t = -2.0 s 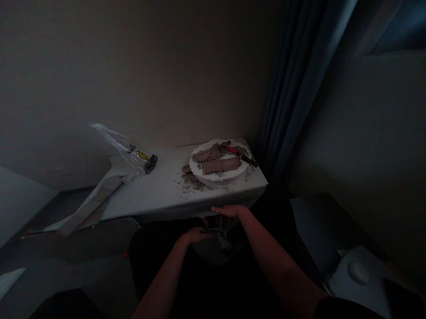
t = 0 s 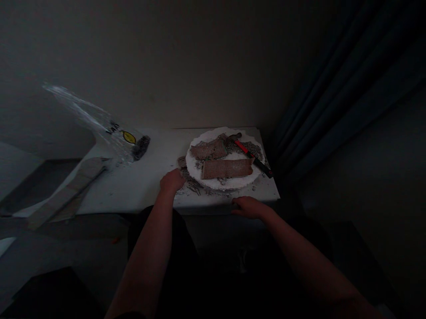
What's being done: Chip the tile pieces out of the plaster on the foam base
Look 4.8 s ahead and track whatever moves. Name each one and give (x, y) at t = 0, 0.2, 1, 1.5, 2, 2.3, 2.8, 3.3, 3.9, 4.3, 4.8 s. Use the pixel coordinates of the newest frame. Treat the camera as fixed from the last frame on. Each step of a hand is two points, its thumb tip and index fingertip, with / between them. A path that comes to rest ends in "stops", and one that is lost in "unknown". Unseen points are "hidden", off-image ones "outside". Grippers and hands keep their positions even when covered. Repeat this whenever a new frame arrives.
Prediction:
red and black hammer: (249, 154) (249, 154) (249, 154) (249, 154) (249, 154) (249, 154) (249, 154) (249, 154) (249, 151) (259, 150) (251, 169)
left hand: (185, 179)/(182, 177) (194, 174)/(194, 173) (241, 181)/(240, 181) (241, 179)/(239, 181) (236, 170)/(235, 173) (231, 161)/(230, 163) (233, 162)/(232, 166) stops
right hand: (233, 213)/(232, 206) (231, 205)/(228, 201) (241, 184)/(241, 186) (240, 182)/(240, 186) (245, 176)/(246, 177) (263, 160)/(262, 162) (259, 162)/(258, 162) (260, 161)/(259, 161) (258, 165)/(260, 160) (255, 164)/(257, 167) (255, 189)/(252, 189)

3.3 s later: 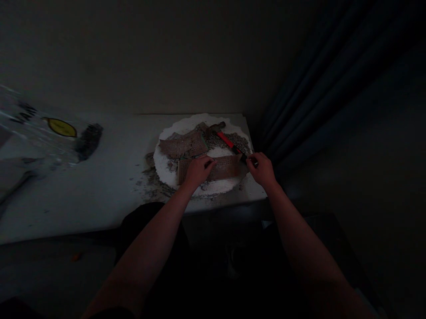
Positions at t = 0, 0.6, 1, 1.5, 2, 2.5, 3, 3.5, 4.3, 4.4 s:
red and black hammer: (234, 147) (234, 145) (247, 147) (239, 172) (235, 183) (239, 175) (232, 188) (239, 178) (231, 181) (235, 178)
right hand: (248, 160)/(247, 160) (246, 163)/(248, 157) (243, 166)/(245, 168) (244, 203)/(240, 200) (239, 214)/(235, 206) (240, 218)/(235, 204) (234, 218)/(230, 208) (237, 216)/(234, 204) (232, 217)/(230, 205) (233, 216)/(231, 204)

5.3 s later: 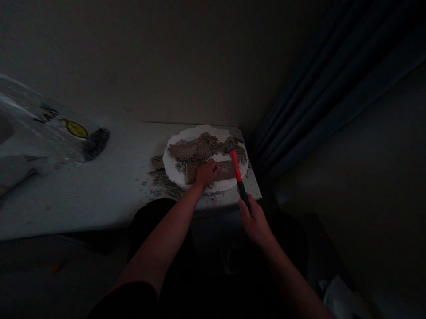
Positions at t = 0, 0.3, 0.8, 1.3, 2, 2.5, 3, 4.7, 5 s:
red and black hammer: (239, 176) (238, 176) (230, 183) (239, 182) (232, 185) (236, 182) (229, 191) hidden (237, 189)
left hand: (220, 170)/(218, 171) (220, 169)/(218, 171) (219, 169)/(217, 171) (220, 169)/(217, 171) (219, 169)/(217, 171) (220, 172)/(216, 167) (218, 185)/(215, 167) (171, 198)/(174, 195) (169, 185)/(168, 184)
right hand: (239, 204)/(235, 198) (238, 204)/(234, 199) (234, 205)/(231, 203) (243, 206)/(238, 198) (238, 206)/(234, 201) (238, 211)/(236, 201) (232, 213)/(230, 206) unknown

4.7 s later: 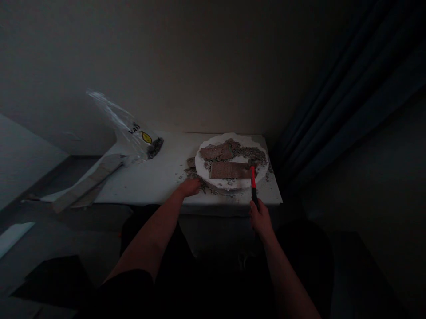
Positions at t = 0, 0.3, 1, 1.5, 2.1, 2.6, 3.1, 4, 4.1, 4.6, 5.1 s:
red and black hammer: hidden (253, 184) (254, 183) (254, 184) (254, 184) (254, 183) (256, 177) (254, 175) (251, 179) (251, 178) (255, 174)
left hand: (198, 189)/(200, 188) (197, 176)/(197, 176) (238, 165)/(238, 167) stops

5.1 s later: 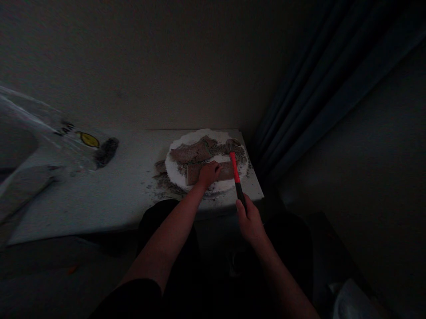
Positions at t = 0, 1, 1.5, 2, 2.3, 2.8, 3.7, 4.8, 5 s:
red and black hammer: (237, 177) (233, 180) (236, 179) (231, 184) (232, 183) (233, 187) (243, 189) (231, 187) (239, 185)
left hand: (221, 168)/(219, 169) (221, 168)/(219, 169) (221, 168)/(219, 170) (220, 169)/(219, 170) (222, 173)/(218, 164) (215, 173)/(216, 160) (177, 201)/(180, 197) (207, 172)/(209, 172) (213, 172)/(214, 171)
right hand: (237, 202)/(234, 195) (235, 202)/(232, 198) (237, 202)/(234, 197) (234, 203)/(231, 200) (234, 204)/(231, 200) (235, 207)/(232, 202) (243, 206)/(240, 205) (234, 206)/(230, 203) (240, 205)/(236, 202)

